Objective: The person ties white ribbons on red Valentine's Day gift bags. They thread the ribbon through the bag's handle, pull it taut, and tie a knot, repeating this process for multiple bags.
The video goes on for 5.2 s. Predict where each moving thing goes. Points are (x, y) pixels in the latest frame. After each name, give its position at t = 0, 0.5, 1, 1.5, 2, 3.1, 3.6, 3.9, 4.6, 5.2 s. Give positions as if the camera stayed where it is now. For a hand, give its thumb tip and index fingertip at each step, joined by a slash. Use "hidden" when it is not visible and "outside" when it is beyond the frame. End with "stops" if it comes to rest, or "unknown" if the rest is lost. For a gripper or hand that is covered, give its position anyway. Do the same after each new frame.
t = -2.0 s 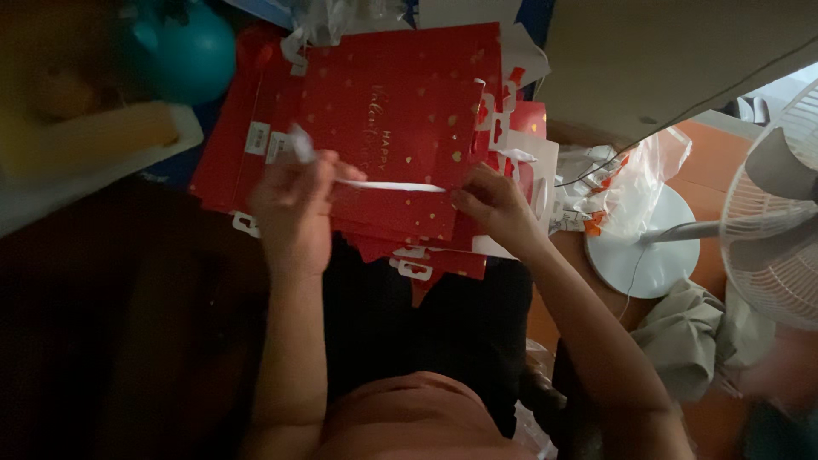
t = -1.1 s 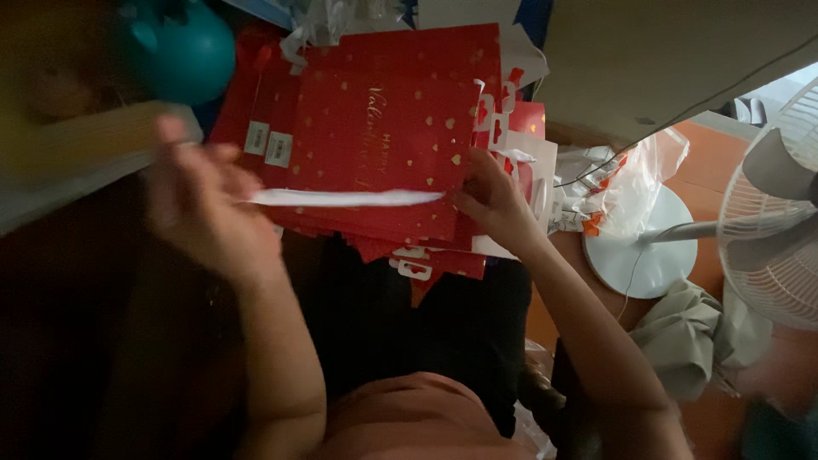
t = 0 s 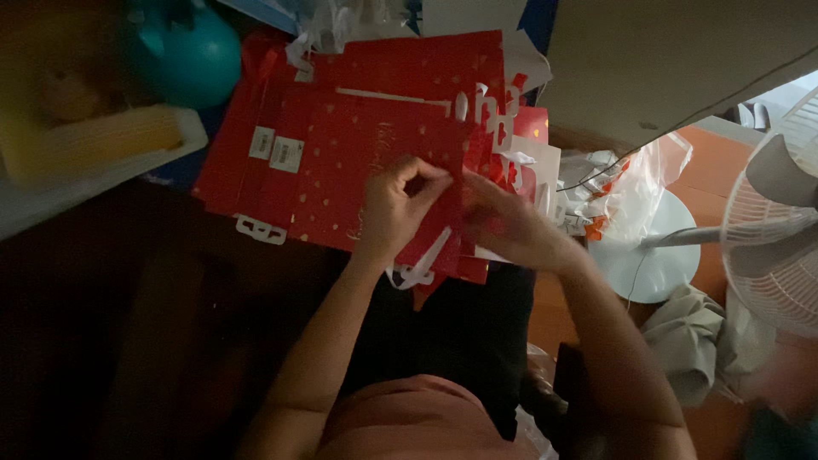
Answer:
white ribbon: (422, 266) (420, 281) (434, 256) (442, 231) (474, 218) (475, 189) (471, 203) (473, 200) (529, 177) (479, 197)
red Valentine's gift bag with gold lettering: (378, 179) (386, 184) (385, 186) (391, 197) (392, 199) (392, 199) (392, 199) (392, 199) (395, 197) (424, 188)
left hand: (449, 179)/(445, 181) (460, 198)/(459, 186) (452, 196)/(451, 182) (437, 197)/(447, 186) (441, 205)/(448, 194) (448, 207)/(447, 183) (436, 199)/(445, 193) (439, 202)/(448, 194) (476, 232)/(459, 185) (472, 191)/(466, 138)
right hand: (471, 233)/(459, 173) (484, 194)/(475, 188) (526, 166)/(526, 147) (498, 189)/(495, 181) (520, 177)/(521, 162) (504, 185)/(505, 175) (532, 169)/(535, 161) (519, 185)/(516, 172) (593, 155)/(583, 153) (494, 205)/(492, 173)

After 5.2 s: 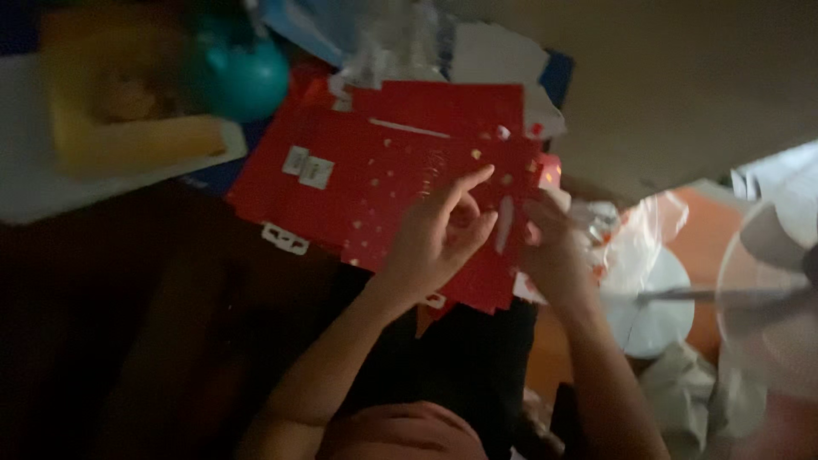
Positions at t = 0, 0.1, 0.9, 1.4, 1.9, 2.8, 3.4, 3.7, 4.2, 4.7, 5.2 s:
white ribbon: (505, 222) (498, 221) (458, 212) (458, 212) (458, 212) hidden hidden hidden hidden hidden hidden
red Valentine's gift bag with gold lettering: (441, 215) (440, 218) (468, 202) (472, 194) (503, 193) hidden hidden hidden hidden hidden hidden
red Valentine's gift bag with barcode sticker: (266, 172) (266, 172) (266, 172) (282, 176) (175, 195) (458, 187) (447, 208) (442, 206) (442, 196) stops
red ribbon: hidden hidden hidden hidden hidden hidden (318, 91) (333, 98) (432, 185) (503, 238) (636, 365)
left hand: (488, 221)/(486, 173) (474, 200)/(472, 164) (316, 177)/(308, 143) (284, 195)/(246, 178) (194, 209)/(134, 187) (383, 168)/(388, 163) (341, 98)/(331, 96) (339, 97)/(328, 93) (449, 213)/(459, 211) (428, 213)/(439, 212) (487, 266)/(461, 214)
right hand: (504, 239)/(504, 209) (542, 222)/(541, 209) (380, 273)/(389, 197) (382, 241)/(395, 169) (413, 233)/(431, 166) (549, 205)/(564, 163) (540, 198)/(519, 180) (527, 195)/(515, 178) (470, 238)/(472, 226) (587, 257)/(585, 262) (730, 365)/(740, 323)

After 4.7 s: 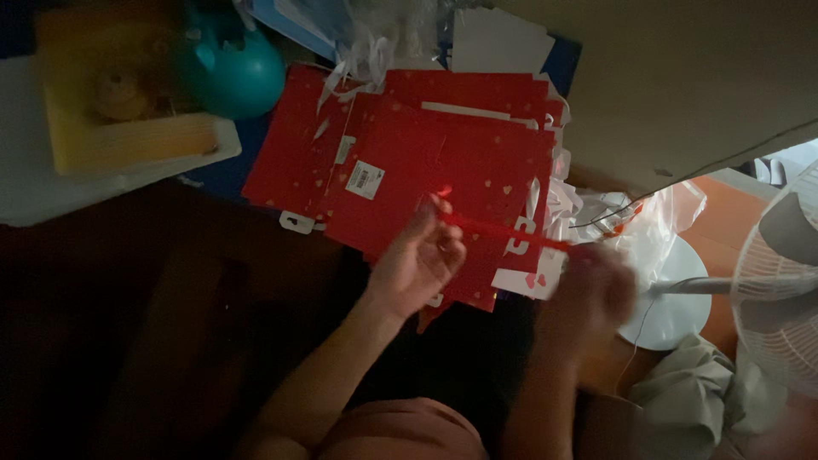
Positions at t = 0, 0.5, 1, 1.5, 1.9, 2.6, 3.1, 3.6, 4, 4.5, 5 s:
red ribbon: (505, 234) (643, 365) (523, 308) (460, 259) (460, 254) (449, 240) (437, 230) (436, 225) (433, 216) (397, 226) (347, 231)
left hand: (427, 210)/(439, 208) (488, 263)/(462, 209) (489, 269)/(467, 213) (448, 245)/(451, 245) (452, 251)/(455, 246) (435, 230)/(434, 213) (421, 210)/(430, 218) (423, 212)/(425, 221) (448, 240)/(451, 244) (363, 206)/(374, 187) (233, 195)/(226, 172)
right hand: (594, 252)/(591, 258) (744, 367)/(756, 323) (541, 259)/(542, 251) (473, 257)/(476, 248) (471, 258)/(476, 250) (473, 254)/(476, 245) (474, 257)/(475, 246) (477, 258)/(479, 240) (481, 262)/(477, 243) (530, 243)/(502, 239) (492, 241)/(492, 244)

